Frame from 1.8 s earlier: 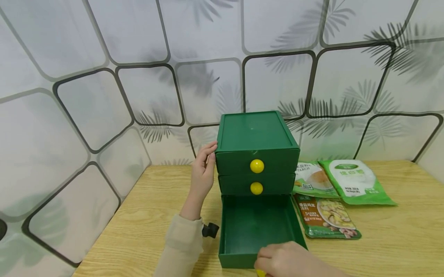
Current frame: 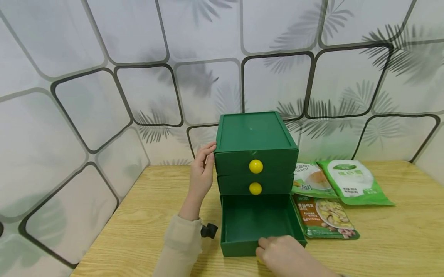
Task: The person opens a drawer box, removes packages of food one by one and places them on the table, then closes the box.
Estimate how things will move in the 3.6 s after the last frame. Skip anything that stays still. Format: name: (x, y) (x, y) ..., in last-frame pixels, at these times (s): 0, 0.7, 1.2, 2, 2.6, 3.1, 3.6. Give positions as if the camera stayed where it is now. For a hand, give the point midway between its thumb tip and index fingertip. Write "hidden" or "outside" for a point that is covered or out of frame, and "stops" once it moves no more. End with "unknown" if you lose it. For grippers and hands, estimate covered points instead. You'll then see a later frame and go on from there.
green drawer with yellow knob: (259, 225) (258, 219) (258, 214) (255, 206) (254, 203) (254, 202) hidden
right hand: (258, 266) (262, 251) (261, 237) (257, 223) (255, 219) (256, 215) unknown

